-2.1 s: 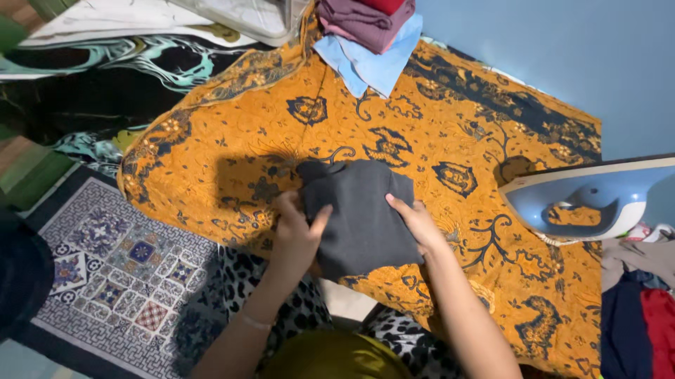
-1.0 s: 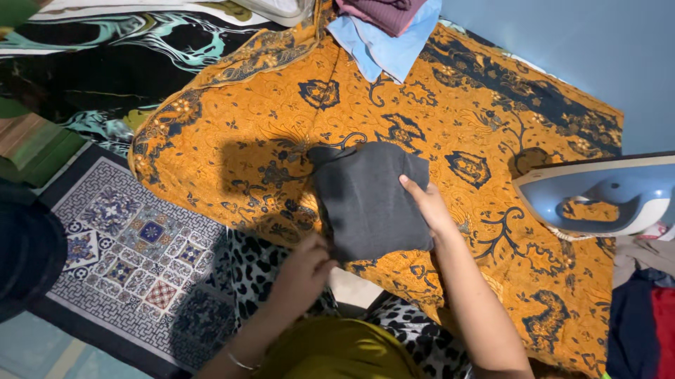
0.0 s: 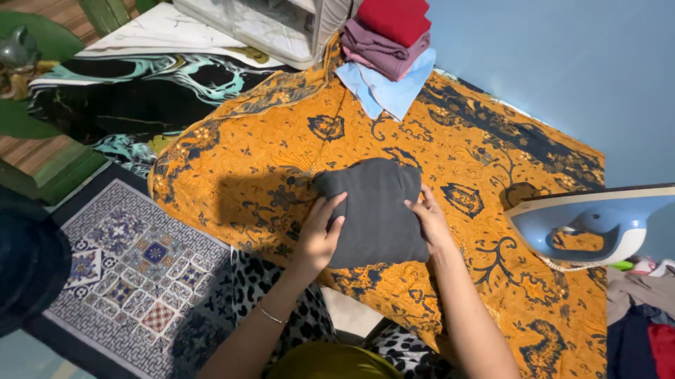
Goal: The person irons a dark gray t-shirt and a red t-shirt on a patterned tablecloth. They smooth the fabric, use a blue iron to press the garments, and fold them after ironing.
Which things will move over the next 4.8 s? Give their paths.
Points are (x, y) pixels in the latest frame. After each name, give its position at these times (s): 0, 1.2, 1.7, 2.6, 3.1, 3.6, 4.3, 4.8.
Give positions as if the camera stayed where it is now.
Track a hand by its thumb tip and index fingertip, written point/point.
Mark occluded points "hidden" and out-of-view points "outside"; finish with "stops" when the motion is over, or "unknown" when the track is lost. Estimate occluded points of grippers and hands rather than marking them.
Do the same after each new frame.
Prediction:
dark gray t-shirt: (372, 214) (430, 206) (464, 251) (485, 260) (506, 254) (471, 233) stops
blue and white iron: (589, 223) (589, 223) (589, 223) (589, 223) (589, 223) (598, 215) (454, 248) (463, 270)
left hand: (342, 217)/(341, 196) (359, 175)/(384, 172) (408, 211)/(400, 183) (504, 226)/(492, 217) (494, 182)/(500, 188) (466, 251)/(472, 209) (399, 215)/(397, 210) (414, 217)/(425, 200)
right hand: (405, 203)/(409, 181) (471, 199)/(458, 191) (557, 274)/(551, 274) (520, 295)/(547, 287) (496, 315)/(502, 316) (606, 241)/(618, 240) (447, 228)/(470, 209) (464, 274)/(480, 245)

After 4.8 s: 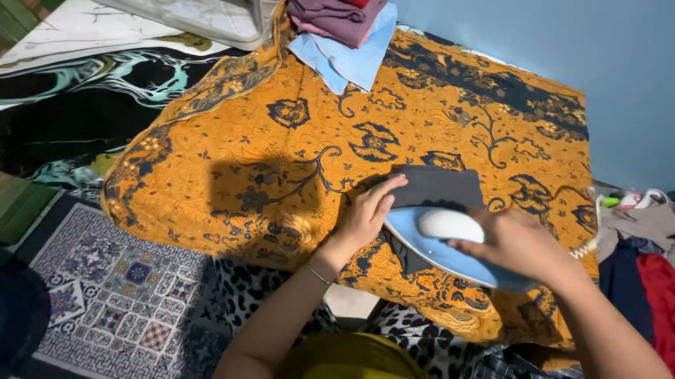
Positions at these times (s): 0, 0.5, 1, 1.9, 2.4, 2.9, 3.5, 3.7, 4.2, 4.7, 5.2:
dark gray t-shirt: (435, 192) (435, 192) (446, 223) (432, 49) stops
blue and white iron: (448, 242) (491, 224) (570, 206) (599, 190) (589, 178) (599, 121) (591, 120) stops
red t-shirt with cartoon print: (659, 295) (659, 295) (659, 295) (659, 295) (659, 295) (659, 295) outside outside (674, 254) (479, 210) (438, 221)
left hand: (392, 196)/(401, 176) (397, 203)/(401, 179) (424, 194)/(413, 149) (415, 34)/(398, 28) (430, 86)/(421, 50) (466, 189)/(472, 156) (459, 185)/(460, 158) (469, 188)/(479, 163) (567, 206)/(631, 186) (448, 147)/(449, 125) (408, 157)/(409, 154)
right hand: (449, 246)/(463, 213) (493, 194)/(519, 192) (599, 213)/(608, 204) (603, 215)/(623, 208) (590, 202)/(612, 199) (589, 150)/(614, 144) (643, 313)/(656, 326) outside outside (565, 180)/(568, 162) (488, 195)/(492, 183)

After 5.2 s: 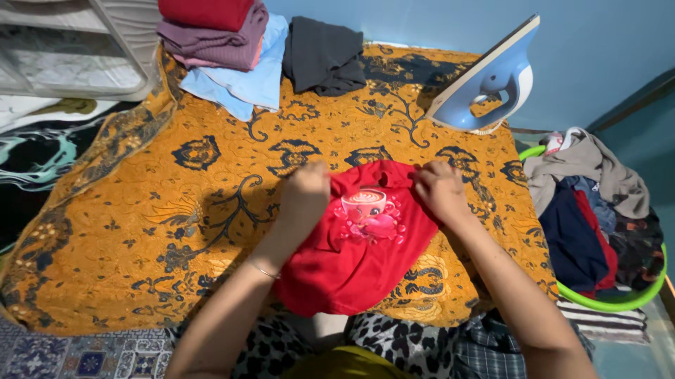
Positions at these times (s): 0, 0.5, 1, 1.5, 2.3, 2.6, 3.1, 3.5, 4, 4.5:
red t-shirt with cartoon print: (359, 234) (362, 219) (438, 282) (310, 197) (360, 114) outside (346, 175) (341, 195) (338, 202) (348, 197)
left hand: (325, 172)/(325, 168) (352, 126)/(362, 112) (373, 267)/(400, 247) (236, 245)/(221, 228) (236, 56)/outside outside (266, 234)/(255, 191) (251, 278)/(239, 236) (243, 284)/(238, 233) (411, 284)/(415, 259)
right hand: (420, 182)/(420, 170) (429, 170)/(423, 155) unknown

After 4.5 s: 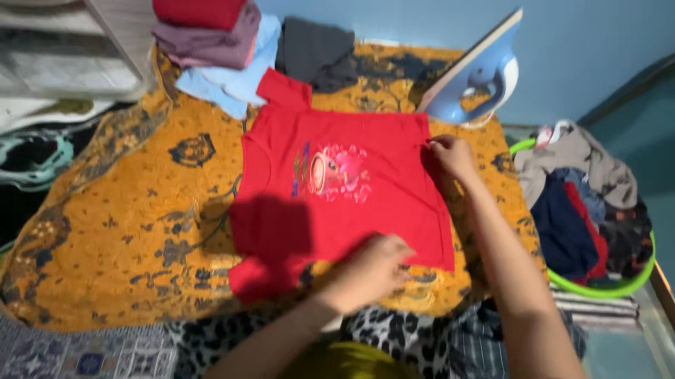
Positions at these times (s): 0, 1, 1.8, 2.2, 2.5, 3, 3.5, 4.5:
blue and white iron: (474, 78) (474, 78) (474, 78) (485, 77) (487, 96) (368, 198) (265, 233) (287, 203)
red t-shirt with cartoon print: (340, 189) (344, 180) (334, 190) (334, 190) (329, 197) (318, 194) (333, 189) (333, 189)
left hand: (405, 274)/(408, 249) (445, 277)/(451, 271) (404, 250)/(399, 233) (250, 264)/(219, 244) (254, 293)/(214, 263) (242, 303)/(236, 280) (227, 218)/(206, 196) (268, 231)/(250, 209)
right hand: (434, 143)/(434, 141) (436, 107)/(437, 104) (461, 122)/(462, 124) (492, 95)/(513, 85) (523, 90)/(529, 82) (417, 174)/(419, 156) (306, 224)/(308, 200) (304, 180)/(327, 165)

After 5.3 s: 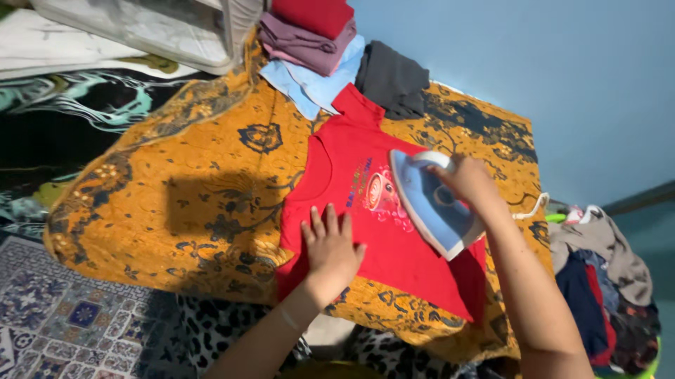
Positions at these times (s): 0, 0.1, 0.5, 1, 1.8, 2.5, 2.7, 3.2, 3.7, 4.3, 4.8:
blue and white iron: (432, 200) (454, 200) (501, 228) (447, 248) (510, 287) (597, 245) (603, 260) (598, 271) stops
red t-shirt with cartoon print: (378, 205) (378, 205) (378, 205) (378, 205) (378, 205) (378, 205) (378, 205) (378, 205) (386, 215) (389, 195) (388, 188)
left hand: (364, 247)/(347, 212) (383, 245)/(367, 210) (395, 278)/(388, 235) (389, 235)/(381, 209) (393, 245)/(390, 213) (394, 246)/(391, 214) (396, 245)/(393, 214) (303, 244)/(311, 228) (290, 246)/(292, 237) (303, 194)/(304, 187) (336, 231)/(331, 203)
right hand: (429, 168)/(449, 165) (451, 167)/(469, 171) (492, 196)/(512, 194) (438, 224)/(456, 207) (509, 259)/(527, 257) (596, 265)/(607, 262) (590, 282)/(615, 276) (556, 316)/(590, 328) (476, 315)/(477, 304) (484, 239)/(481, 237) (480, 242)/(496, 227)

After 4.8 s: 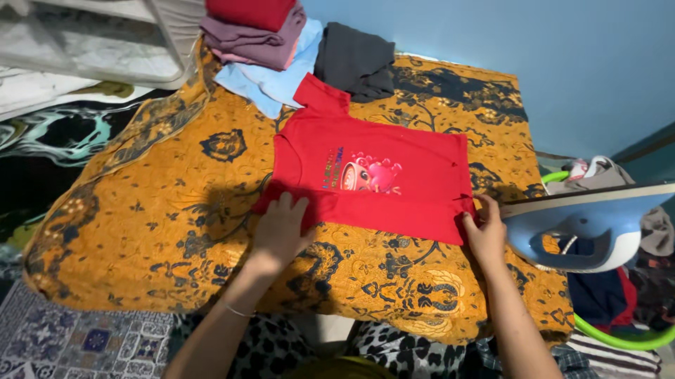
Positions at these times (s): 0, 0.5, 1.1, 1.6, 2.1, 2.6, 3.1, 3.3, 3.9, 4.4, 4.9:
red t-shirt with cartoon print: (367, 177) (365, 184) (367, 185) (369, 183) (370, 183) (363, 175) (365, 178) (365, 188) (356, 211) (363, 211) (363, 221)
left hand: (309, 231)/(300, 204) (301, 237)/(294, 213) (294, 224)/(293, 215) (281, 195)/(267, 173) (268, 206)/(261, 194) (258, 199)/(254, 201) (253, 198)/(251, 199) (246, 206)/(243, 206) (276, 173)/(262, 161) (289, 153)/(282, 148) (273, 162)/(271, 148)
right hand: (466, 215)/(479, 197) (462, 215)/(469, 202) (346, 211)/(335, 204) (344, 208)/(330, 201) (372, 220)/(370, 202) (472, 239)/(472, 228) (466, 242)/(466, 229) (486, 257)/(487, 242) (492, 218)/(499, 222) (440, 164)/(441, 153) (467, 199)/(467, 191)

